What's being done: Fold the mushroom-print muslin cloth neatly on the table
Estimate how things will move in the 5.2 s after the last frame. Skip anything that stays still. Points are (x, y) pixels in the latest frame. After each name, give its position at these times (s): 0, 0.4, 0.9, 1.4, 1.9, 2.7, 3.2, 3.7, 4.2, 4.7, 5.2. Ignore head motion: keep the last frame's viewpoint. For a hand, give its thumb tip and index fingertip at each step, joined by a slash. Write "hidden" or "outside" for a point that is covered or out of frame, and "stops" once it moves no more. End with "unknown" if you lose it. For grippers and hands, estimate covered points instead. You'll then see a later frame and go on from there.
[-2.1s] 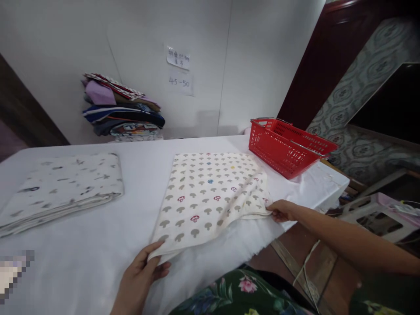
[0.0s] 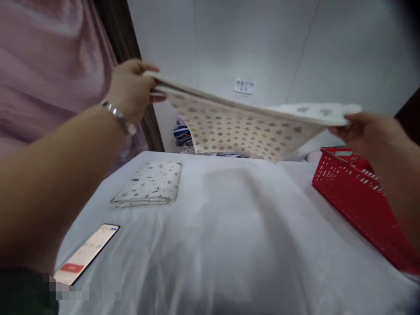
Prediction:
mushroom-print muslin cloth: (240, 125) (223, 196) (225, 219) (223, 227) (223, 227) (226, 224) (226, 225) (226, 225) (226, 224) (226, 226) (225, 221)
left hand: (157, 85)/(159, 75) (168, 238)/(172, 232) unknown
right hand: (344, 120)/(338, 116) (285, 224)/(287, 218) (323, 271)/(320, 251) (291, 214)/(287, 209) (266, 181)/(267, 181) (269, 172)/(268, 172) (267, 176)/(266, 175) (262, 177)/(262, 176) (251, 174)/(249, 175) (250, 172)/(249, 173) (241, 185)/(243, 180)

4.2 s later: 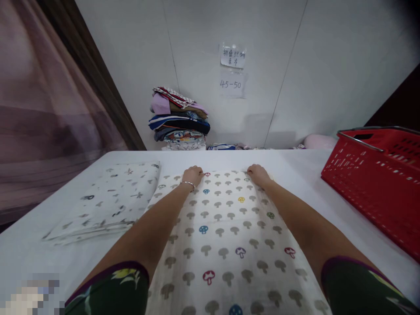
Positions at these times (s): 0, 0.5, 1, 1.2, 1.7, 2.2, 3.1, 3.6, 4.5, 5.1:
mushroom-print muslin cloth: (223, 240) (223, 241) (221, 237) (221, 237) (221, 237) (216, 232) (213, 234) (213, 234) (216, 234) (217, 231)
left hand: (203, 173)/(203, 174) (200, 169)/(199, 170) (211, 190)/(209, 179) (210, 189)/(207, 179) (202, 211)/(199, 197) (275, 253)/(276, 241) (300, 219)/(289, 219) (291, 222)/(291, 221) (299, 213)/(294, 223) (232, 206)/(231, 199)
right hand: (249, 172)/(247, 173) (248, 169)/(246, 170) (239, 188)/(240, 179) (242, 189)/(244, 180) (296, 222)/(293, 208) (315, 238)/(309, 235) (309, 252)/(301, 250) (310, 237)/(304, 233) (312, 233)/(305, 219) (291, 202)/(287, 191)

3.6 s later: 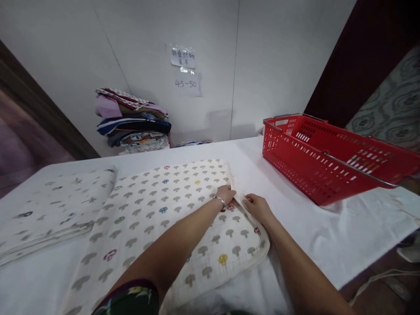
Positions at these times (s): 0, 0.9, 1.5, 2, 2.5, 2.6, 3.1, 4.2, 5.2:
mushroom-print muslin cloth: (176, 220) (178, 220) (180, 217) (181, 217) (184, 219) (183, 219) (185, 220) (174, 223) (173, 225)
left hand: (235, 194)/(236, 193) (238, 185)/(237, 194) (186, 192)/(187, 187) (169, 198)/(166, 190) (140, 201)/(133, 195) (135, 202)/(128, 197) (133, 206)/(125, 201) (236, 287)/(241, 264) (226, 272)/(234, 267)
right hand: (245, 200)/(244, 199) (248, 197)/(246, 189) (236, 179)/(234, 172) (235, 178)/(234, 171) (234, 173)/(233, 170) (233, 170)/(233, 169) (232, 176)/(235, 168) (264, 228)/(266, 210) (257, 224)/(259, 209)

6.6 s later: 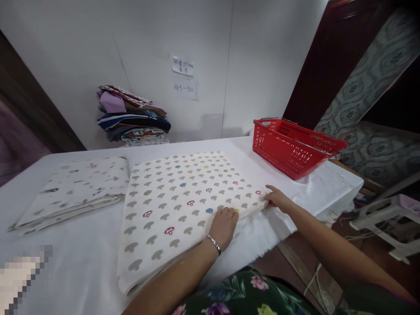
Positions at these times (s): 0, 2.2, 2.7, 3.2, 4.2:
mushroom-print muslin cloth: (189, 192) (202, 199) (202, 199) (202, 199) (201, 203)
left hand: (231, 220)/(238, 214) (135, 285)/(124, 266) (162, 188)/(153, 180) (152, 176)/(139, 175) (154, 172)/(141, 170)

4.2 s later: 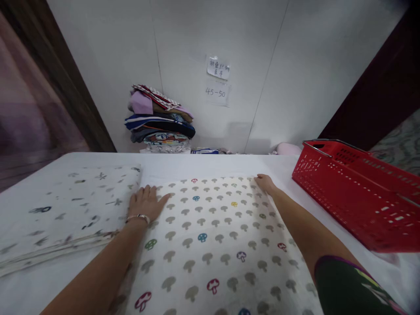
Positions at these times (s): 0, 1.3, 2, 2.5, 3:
left hand: (168, 194)/(154, 187) (168, 194)/(155, 187) (168, 195)/(156, 187) (165, 185)/(164, 183) unknown

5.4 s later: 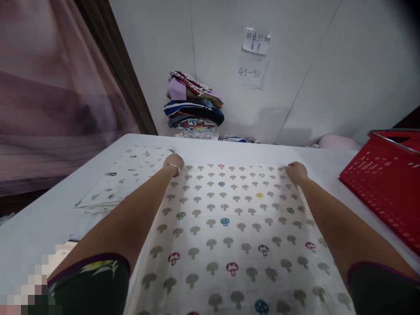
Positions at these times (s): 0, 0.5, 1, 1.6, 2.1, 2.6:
right hand: (287, 168)/(288, 166) (284, 165)/(285, 163) (254, 173)/(255, 166) (287, 193)/(289, 182) (325, 236)/(321, 217) (419, 307)/(385, 274)

